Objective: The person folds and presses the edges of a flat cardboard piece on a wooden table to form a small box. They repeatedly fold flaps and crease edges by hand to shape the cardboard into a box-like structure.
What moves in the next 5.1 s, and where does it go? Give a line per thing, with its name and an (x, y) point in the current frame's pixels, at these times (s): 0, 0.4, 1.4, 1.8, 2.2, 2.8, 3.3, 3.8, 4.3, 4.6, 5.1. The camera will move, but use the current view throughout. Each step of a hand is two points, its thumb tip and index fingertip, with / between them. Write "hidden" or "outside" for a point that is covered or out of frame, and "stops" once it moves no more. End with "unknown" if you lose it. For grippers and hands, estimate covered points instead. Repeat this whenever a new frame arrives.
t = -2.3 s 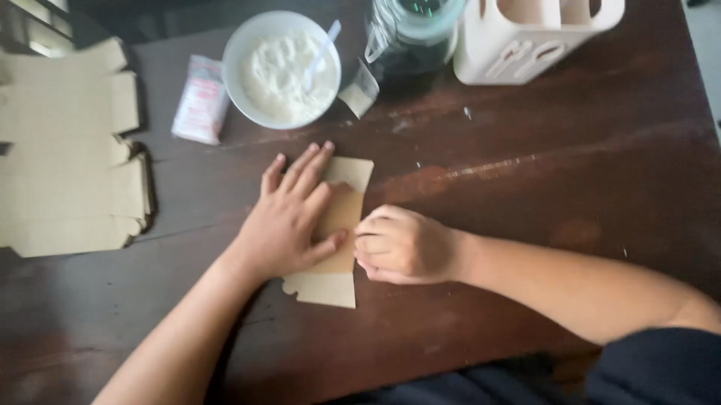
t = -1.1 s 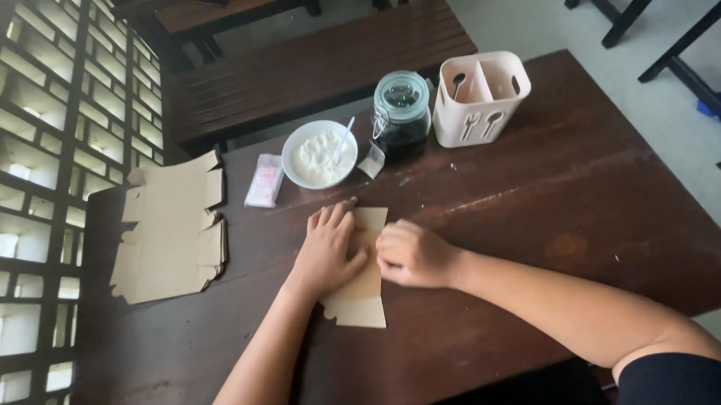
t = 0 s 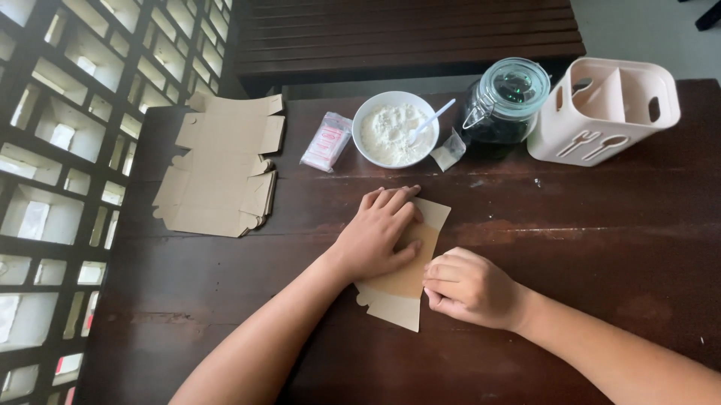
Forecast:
left hand: (418, 250)/(411, 226) (418, 250)/(408, 226) (416, 251)/(408, 225) (416, 254)/(410, 226) (416, 255)/(409, 226) (429, 274)/(426, 226) (422, 288)/(421, 239) (417, 290)/(432, 249) (419, 283)/(432, 235) (419, 278)/(430, 234) (435, 273)/(415, 226)
right hand: (424, 283)/(432, 292) (433, 255)/(437, 263) (433, 257)/(435, 263) (441, 247)/(440, 253) (442, 246)/(440, 250) (449, 233)/(445, 236) (446, 233)/(444, 235) stops

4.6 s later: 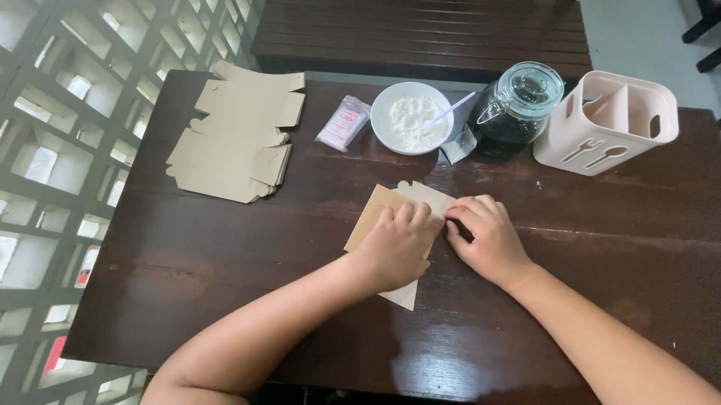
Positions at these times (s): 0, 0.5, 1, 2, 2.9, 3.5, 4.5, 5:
folded brown cardboard box blank: (394, 236) (397, 241) (386, 248) (387, 247) (387, 247) (388, 246) (385, 258) (385, 258)
left hand: (419, 262)/(435, 222) (436, 257)/(422, 211) (403, 212)/(403, 195) (404, 207)/(406, 196) (404, 206)/(407, 195) (405, 211)/(402, 196) (409, 225)/(413, 207) (411, 224)/(415, 206)
right hand: (448, 223)/(446, 221) (447, 225)/(446, 221) (417, 270)/(417, 232) (418, 256)/(416, 225) (422, 251)/(418, 237) (421, 242)/(415, 218) (421, 253)/(418, 235) (419, 250)/(418, 224)

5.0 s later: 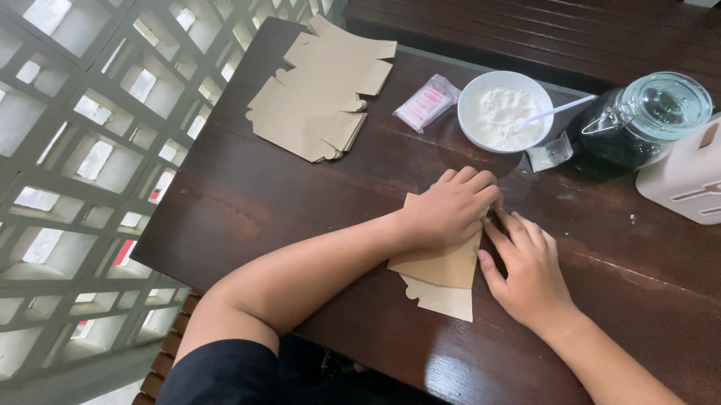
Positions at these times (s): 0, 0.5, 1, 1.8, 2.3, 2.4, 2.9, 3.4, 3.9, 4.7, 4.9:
right hand: (477, 252)/(483, 224) (480, 252)/(481, 237) (483, 251)/(483, 236) (484, 247)/(485, 238) (486, 246)/(485, 236) (485, 246)/(485, 235) (468, 278)/(470, 280) (476, 259)/(475, 261) (465, 278)/(465, 278) (475, 262)/(473, 259) (466, 281)/(462, 280)

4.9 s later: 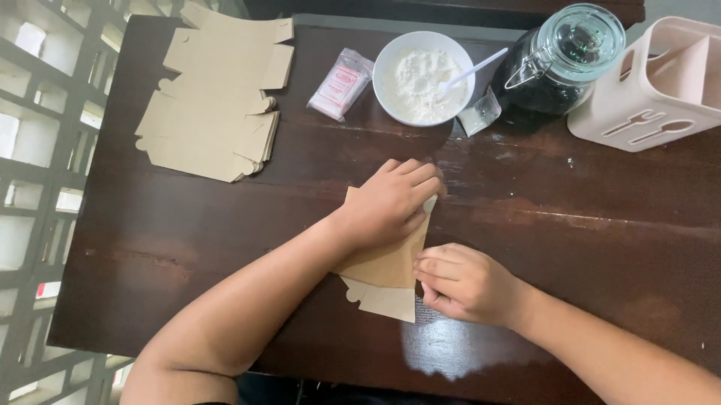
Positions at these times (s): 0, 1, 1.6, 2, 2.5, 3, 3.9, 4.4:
left hand: (416, 211)/(431, 198) (424, 202)/(418, 187) stops
right hand: (420, 280)/(416, 280) (423, 262)/(421, 262) (426, 253)/(429, 256) (429, 243)/(428, 243) (438, 232)/(433, 233) (438, 229)/(435, 228) (431, 240)/(430, 242) (436, 229)/(435, 230)

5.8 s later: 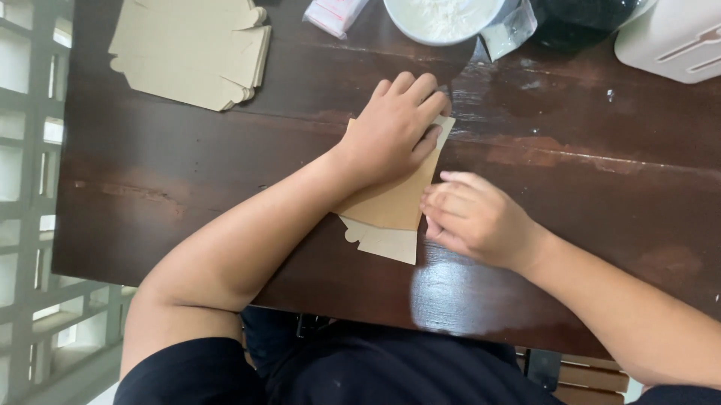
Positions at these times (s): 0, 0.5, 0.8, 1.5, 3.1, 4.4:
right hand: (423, 217)/(423, 212) (431, 194)/(426, 191) (414, 237)/(421, 234) (432, 185)/(431, 185) (420, 233)/(417, 232) (430, 191)/(426, 193)

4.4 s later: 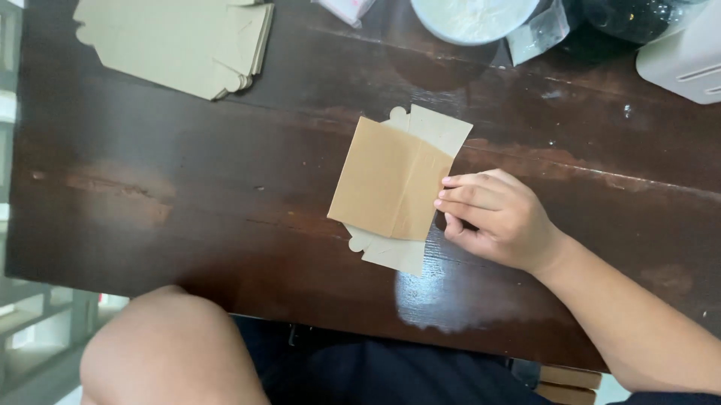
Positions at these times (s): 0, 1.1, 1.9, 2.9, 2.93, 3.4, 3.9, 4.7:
right hand: (445, 210)/(440, 211) (445, 211)/(441, 210) (438, 223)/(434, 223) (447, 199)/(441, 199) (448, 196)/(441, 197) (433, 244)/(427, 237) (448, 197)/(442, 197) (448, 201)/(443, 199)

